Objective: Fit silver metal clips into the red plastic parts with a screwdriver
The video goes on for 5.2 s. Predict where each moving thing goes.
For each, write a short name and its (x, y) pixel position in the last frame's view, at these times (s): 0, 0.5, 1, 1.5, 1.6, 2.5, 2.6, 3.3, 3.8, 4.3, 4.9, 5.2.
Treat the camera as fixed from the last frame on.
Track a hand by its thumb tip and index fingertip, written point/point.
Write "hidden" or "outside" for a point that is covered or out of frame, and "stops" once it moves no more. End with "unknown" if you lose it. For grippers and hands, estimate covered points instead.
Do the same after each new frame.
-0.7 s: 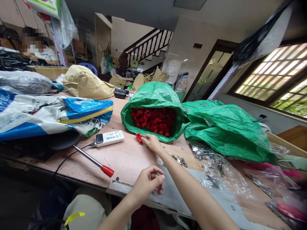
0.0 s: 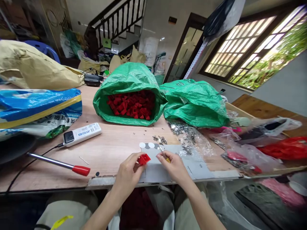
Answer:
red plastic part: (144, 159) (150, 165) (150, 166) (150, 166) (149, 166) (150, 166) (152, 167) (158, 169) (155, 167) stops
small yellow-handled screwdriver: (166, 158) (171, 148) (166, 160) (165, 160) (162, 162) (161, 162) (162, 163) (166, 166) (188, 160) (189, 158) (183, 166) (178, 164)
left hand: (144, 164)/(148, 156) (149, 169)/(153, 161) (149, 170)/(151, 163) (149, 170)/(151, 163) (149, 170)/(152, 164) (149, 171)/(153, 165) (150, 171)/(154, 166) (153, 174)/(156, 167) (152, 172)/(158, 165) stops
right hand: (158, 154)/(159, 160) (165, 149)/(164, 148) (155, 161)/(156, 158) (154, 161)/(155, 158) (154, 162)/(154, 159) (154, 162)/(158, 169) (154, 162)/(159, 169) (160, 168)/(156, 171) (181, 159)/(182, 161) (180, 155)/(181, 160) (175, 164)/(174, 165) (171, 164)/(173, 168)

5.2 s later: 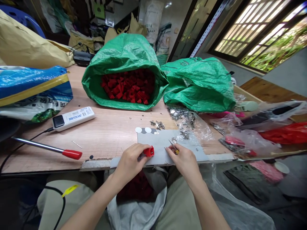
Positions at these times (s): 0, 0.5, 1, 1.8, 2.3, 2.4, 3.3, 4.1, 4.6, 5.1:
small yellow-handled screwdriver: (175, 148) (167, 148) (159, 147) (160, 148) (160, 148) (160, 148) (161, 151) (162, 153) (162, 152) (164, 148)
left hand: (149, 155)/(153, 149) (148, 155)/(153, 149) (148, 155)/(153, 149) (148, 155)/(153, 149) (148, 155)/(154, 149) (148, 155)/(154, 149) (149, 153)/(154, 147) (151, 154)/(156, 147) (153, 156)/(154, 149) (155, 159)/(153, 151)
right hand: (167, 148)/(169, 152) (159, 149)/(160, 152) (153, 148)/(156, 152) (153, 148)/(154, 152) (153, 150)/(156, 153) (153, 149)/(156, 153) (158, 151)/(154, 153) (158, 153)/(157, 156) (159, 151)/(158, 154) (164, 151)/(161, 149)

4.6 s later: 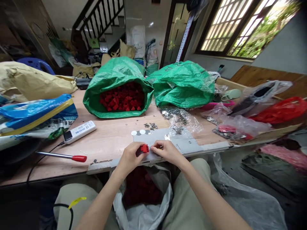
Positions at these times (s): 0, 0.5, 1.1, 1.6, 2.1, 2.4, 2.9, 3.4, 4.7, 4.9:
red plastic part: (144, 149) (142, 149) (141, 146) (140, 144) (140, 143) (140, 147) stops
right hand: (151, 147)/(152, 150) (154, 145)/(154, 146) (156, 146)/(155, 143) (155, 146)/(155, 143) (156, 148)/(154, 144) (153, 148)/(150, 148) (149, 147)/(145, 148) (149, 147)/(146, 149) (150, 147)/(147, 150) (150, 148)/(147, 151)

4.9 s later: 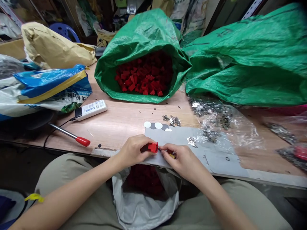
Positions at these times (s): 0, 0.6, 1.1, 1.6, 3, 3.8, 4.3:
red plastic part: (153, 148) (153, 148) (148, 138) (151, 148) hidden hidden hidden
red plastic part: hidden hidden hidden hidden hidden (161, 112) (158, 135)
small yellow-handled screwdriver: (166, 151) (164, 153) (167, 147) (161, 153) (175, 139) (179, 130) (188, 134)
left hand: (155, 152)/(156, 146) (156, 152)/(156, 147) (152, 141)/(147, 133) (151, 140)/(154, 148) (152, 82)/(146, 79) (166, 118)/(163, 110) (162, 140)/(157, 132)
right hand: (164, 151)/(159, 153) (163, 151)/(158, 154) (169, 151)/(163, 146) (163, 160)/(155, 145) (173, 143)/(167, 134) (175, 129)/(174, 132) (174, 133)/(174, 131)

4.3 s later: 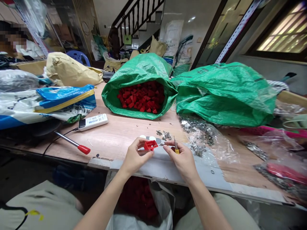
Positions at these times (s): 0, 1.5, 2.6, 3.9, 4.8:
red plastic part: (151, 146) (156, 164) (156, 160) (150, 161) (150, 162)
small yellow-handled screwdriver: (176, 146) (171, 158) (170, 157) (184, 151) (163, 157)
silver metal clip: (162, 144) (161, 157) hidden hidden hidden
left hand: (154, 150)/(150, 143) (157, 155)/(158, 153) (160, 171)/(157, 155) (154, 167)/(154, 158) (153, 167)/(152, 159)
right hand: (164, 145)/(165, 143) (163, 156)/(161, 164) (160, 158)/(160, 161) (177, 150)/(174, 151) (158, 157)/(156, 159)

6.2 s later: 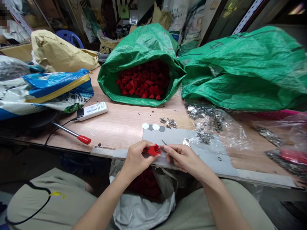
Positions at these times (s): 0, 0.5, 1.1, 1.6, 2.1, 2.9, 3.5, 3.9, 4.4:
red plastic part: (153, 150) (154, 150) (155, 150) (155, 150) (155, 150) (154, 147) (152, 150) (165, 186) hidden
small yellow-handled screwdriver: (166, 145) (168, 154) (170, 156) (170, 156) (169, 155) (168, 152) (163, 155) (173, 137) (168, 138)
left hand: (158, 154)/(155, 150) (157, 155)/(157, 148) (158, 155)/(159, 150) (158, 155)/(159, 150) (158, 155)/(158, 150) (159, 152)/(155, 144) (149, 143)/(153, 150) (170, 183)/(162, 175) (155, 106)/(152, 103)
right hand: (164, 146)/(167, 159) (167, 153)/(160, 154) (167, 155)/(160, 154) (166, 154)/(160, 155) (166, 154)/(160, 156) (167, 151)/(161, 150) (165, 159)/(154, 149) (173, 143)/(167, 136) (169, 142)/(165, 136)

